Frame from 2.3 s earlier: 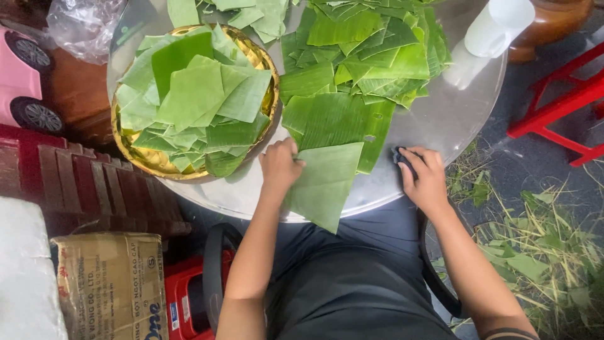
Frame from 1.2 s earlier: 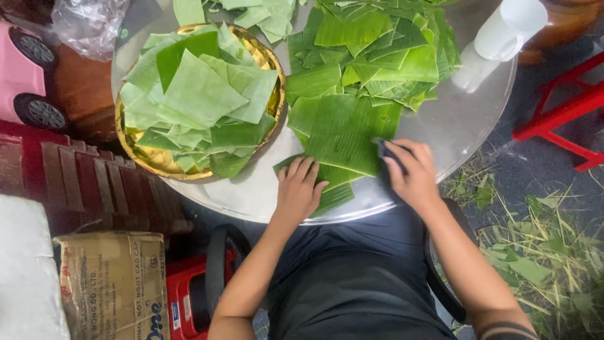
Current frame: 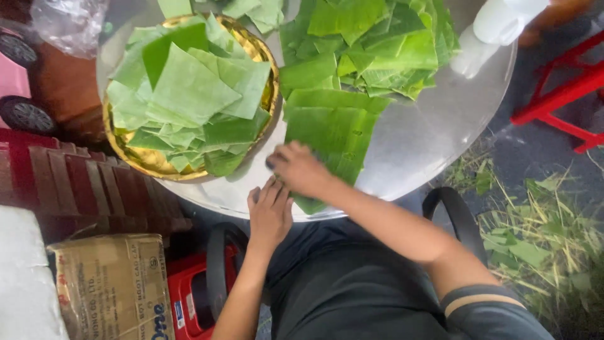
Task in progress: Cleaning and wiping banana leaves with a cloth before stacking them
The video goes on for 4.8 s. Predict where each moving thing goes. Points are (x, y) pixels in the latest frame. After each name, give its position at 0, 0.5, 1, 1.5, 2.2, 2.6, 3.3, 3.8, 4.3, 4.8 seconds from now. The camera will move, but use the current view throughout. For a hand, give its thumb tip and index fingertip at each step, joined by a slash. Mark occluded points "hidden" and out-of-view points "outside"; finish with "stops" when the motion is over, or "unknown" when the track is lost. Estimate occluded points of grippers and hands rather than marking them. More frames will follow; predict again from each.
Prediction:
banana leaf piece with two holes: (330, 142) (324, 152) (318, 141) (293, 123) (305, 114) (305, 114) (316, 134) (312, 129) stops
dark blue cloth: (277, 162) (374, 116) (334, 182) (341, 157) (382, 165) (401, 144) (397, 151) stops
left hand: (290, 198)/(289, 186) (297, 195)/(291, 181) (300, 194)/(298, 185) (311, 172)/(303, 146) (351, 155)/(351, 150) (348, 141)/(348, 139) (312, 193)/(317, 173) (305, 174)/(304, 149) stops
right hand: (275, 174)/(270, 163) (367, 100)/(370, 91) (326, 195)/(321, 187) (333, 136)/(325, 129) (389, 127)/(386, 124) (336, 153)/(335, 127) (322, 149)/(312, 135) (310, 168)/(311, 170) (307, 171)/(307, 174) (314, 165)/(314, 168)

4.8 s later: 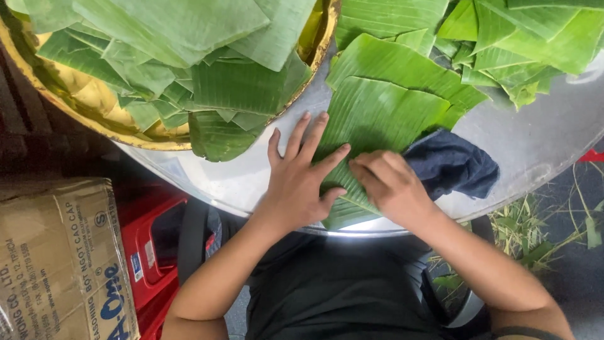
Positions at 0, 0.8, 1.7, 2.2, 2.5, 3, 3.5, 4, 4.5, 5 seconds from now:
banana leaf piece with two holes: (375, 127) (378, 130) (378, 136) (379, 138) (379, 142) (379, 144) (378, 145) (379, 145) (380, 145) (372, 156)
right hand: (354, 175)/(352, 177) (355, 189)/(357, 192) (360, 177)/(361, 173) (361, 184)/(364, 187) (371, 197)/(372, 198) (372, 194)/(375, 198) (373, 196)/(376, 200) (377, 196)/(373, 192) (370, 192)/(371, 193) (368, 138)/(365, 138)

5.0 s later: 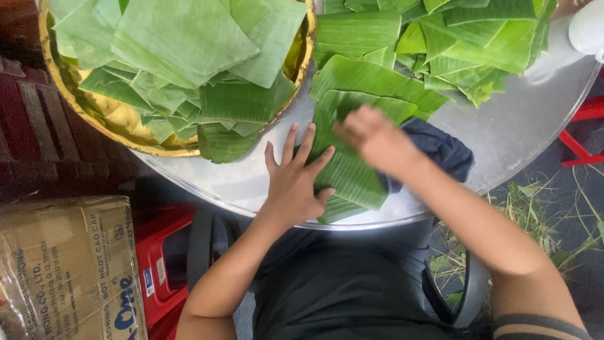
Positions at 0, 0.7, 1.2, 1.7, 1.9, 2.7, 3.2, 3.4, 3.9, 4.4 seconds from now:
left hand: (330, 194)/(333, 151) (330, 194)/(332, 151) (330, 193)/(332, 151) (334, 189)/(336, 166) (333, 188)/(331, 169) (331, 191)/(342, 157) stops
right hand: (347, 137)/(345, 137) (343, 133)/(342, 129) (344, 133)/(342, 128) (323, 167)/(323, 158) (320, 161)/(325, 161) (353, 142)/(347, 130) (360, 129)/(351, 122) (364, 143)/(356, 138) (376, 142)/(366, 130) (371, 154)/(364, 142)

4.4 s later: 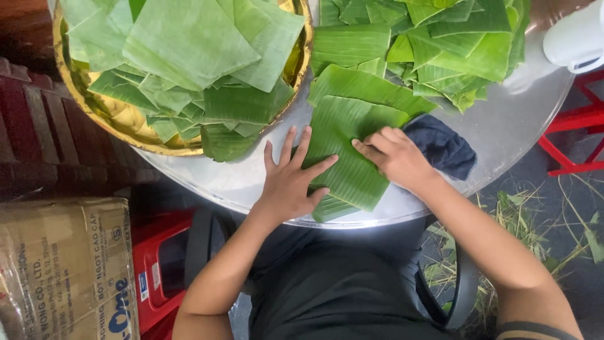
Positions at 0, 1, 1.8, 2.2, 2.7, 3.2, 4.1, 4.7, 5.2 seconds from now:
banana leaf piece with two holes: (350, 151) (355, 159) (354, 160) (356, 164) (382, 154) (375, 155) (373, 155) (354, 168) (354, 168)
dark blue cloth: (442, 146) (451, 165) (386, 139) (421, 129) (560, 186) (315, 162) (335, 187) (383, 194) (367, 127)
left hand: (325, 191)/(337, 158) (361, 216)/(369, 201) (371, 217)/(366, 204) (370, 220)/(368, 213) (306, 148)/(321, 148) (291, 167)/(291, 150) (304, 182)/(301, 174) (320, 187)/(314, 174) (337, 197)/(316, 182)
right hand: (363, 156)/(357, 145) (458, 159)/(468, 155) (382, 140)/(400, 129) (427, 108)/(440, 110) (512, 151)/(548, 128) (325, 174)/(309, 163) (344, 195)/(328, 194) (384, 193)/(373, 182) (381, 139)/(368, 123)

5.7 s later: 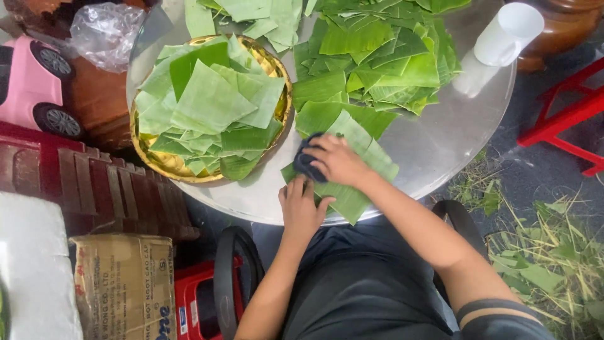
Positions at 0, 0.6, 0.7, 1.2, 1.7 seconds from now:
dark blue cloth: (310, 158) (329, 129) (329, 130) (332, 130) (330, 137)
right hand: (313, 163)/(306, 152) (324, 147)/(327, 123) (325, 151)/(330, 122) (332, 137)/(327, 130) (329, 146)/(329, 135)

